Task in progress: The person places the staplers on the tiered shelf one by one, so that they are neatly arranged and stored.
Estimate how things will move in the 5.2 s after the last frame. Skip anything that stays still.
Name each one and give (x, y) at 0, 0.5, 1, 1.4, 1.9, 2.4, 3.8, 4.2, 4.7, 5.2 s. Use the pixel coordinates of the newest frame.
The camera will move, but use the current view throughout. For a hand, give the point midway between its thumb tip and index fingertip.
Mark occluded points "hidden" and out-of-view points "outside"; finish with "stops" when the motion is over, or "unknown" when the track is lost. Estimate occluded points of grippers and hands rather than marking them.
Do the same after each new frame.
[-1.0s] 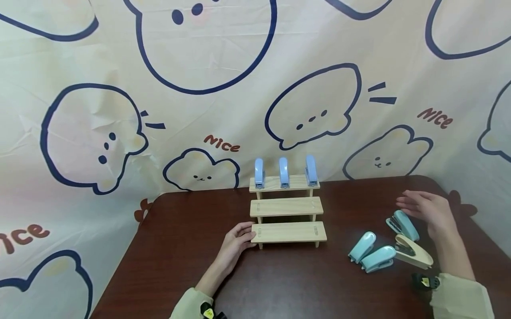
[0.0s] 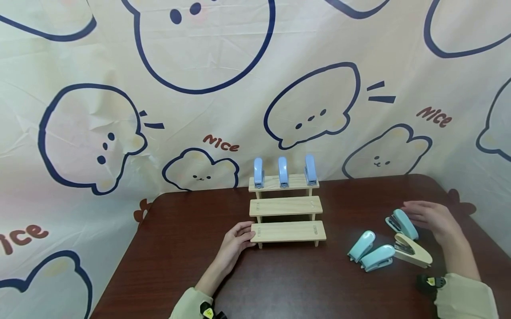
light teal stapler: (402, 224) (402, 224) (402, 224) (402, 223) (401, 219) (404, 207) (376, 194) (365, 197) (352, 201) (345, 204)
right hand: (401, 204) (396, 207) (393, 212) (396, 216) (399, 211) (404, 198) (374, 184) (365, 186) (353, 188) (344, 191)

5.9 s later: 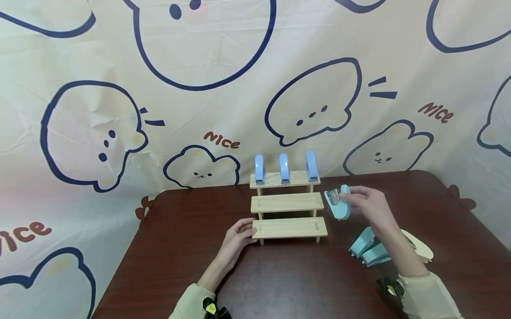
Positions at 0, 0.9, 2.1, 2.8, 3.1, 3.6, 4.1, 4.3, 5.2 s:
light teal stapler: (339, 203) (331, 207) (323, 198) (319, 196) stops
right hand: (337, 191) (329, 195) (318, 188) (316, 187) (317, 187) (332, 184) (355, 199) (359, 206) (343, 226)

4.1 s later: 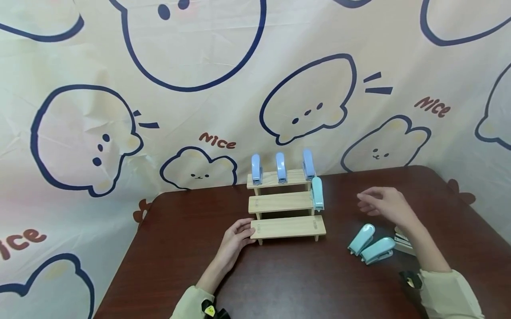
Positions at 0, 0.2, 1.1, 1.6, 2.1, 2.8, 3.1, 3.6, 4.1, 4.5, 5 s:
light teal stapler: (361, 239) (361, 239) (355, 241) (351, 240) (349, 233) (348, 221) (351, 210) (355, 196) (351, 186) (347, 177) (326, 177)
right hand: (353, 196) (357, 204) (341, 224) (338, 228) (339, 226) (340, 211) (347, 201) (353, 184) (352, 172) (351, 162) (330, 162)

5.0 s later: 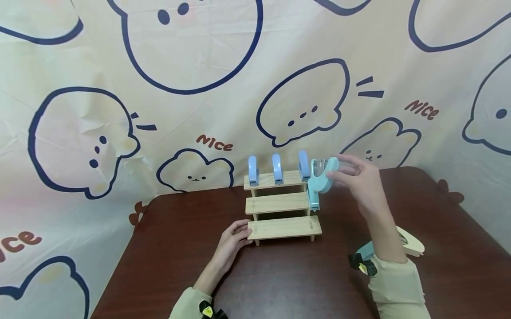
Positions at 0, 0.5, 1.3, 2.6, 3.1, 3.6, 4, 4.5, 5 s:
light teal stapler: (322, 176) (304, 184) (291, 192) (286, 201) (285, 200) (283, 201) (283, 201) (283, 201) (282, 197)
right hand: (325, 162) (305, 170) (289, 181) (280, 192) stops

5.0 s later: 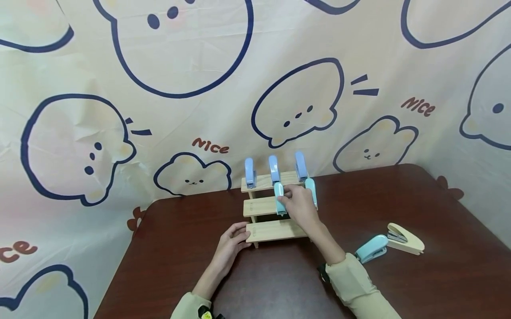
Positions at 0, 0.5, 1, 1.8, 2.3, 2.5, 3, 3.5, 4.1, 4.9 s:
light teal stapler: (372, 248) (372, 248) (372, 248) (372, 248) (372, 248) (372, 248) (372, 248) (362, 246) (357, 234) (354, 225)
right hand: (273, 194) (273, 194) (291, 184) (342, 178) (355, 199) (362, 215) (365, 230) (360, 221) (351, 214) (348, 216)

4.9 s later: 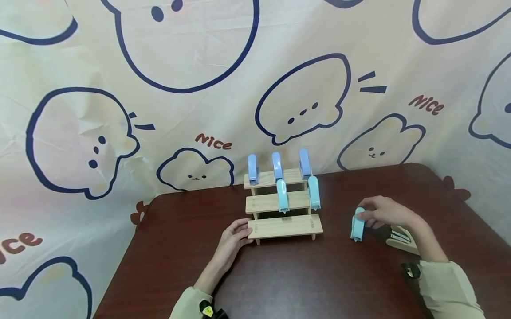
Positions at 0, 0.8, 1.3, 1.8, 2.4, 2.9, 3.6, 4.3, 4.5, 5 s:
light teal stapler: (358, 224) (353, 222) (352, 220) (351, 217) (351, 208) (349, 202) (352, 192) (350, 184) (349, 182) (339, 178)
right hand: (351, 215) (344, 217) (343, 217) (344, 214) (346, 203) (346, 197) (351, 185) (349, 176) (348, 173) (340, 167)

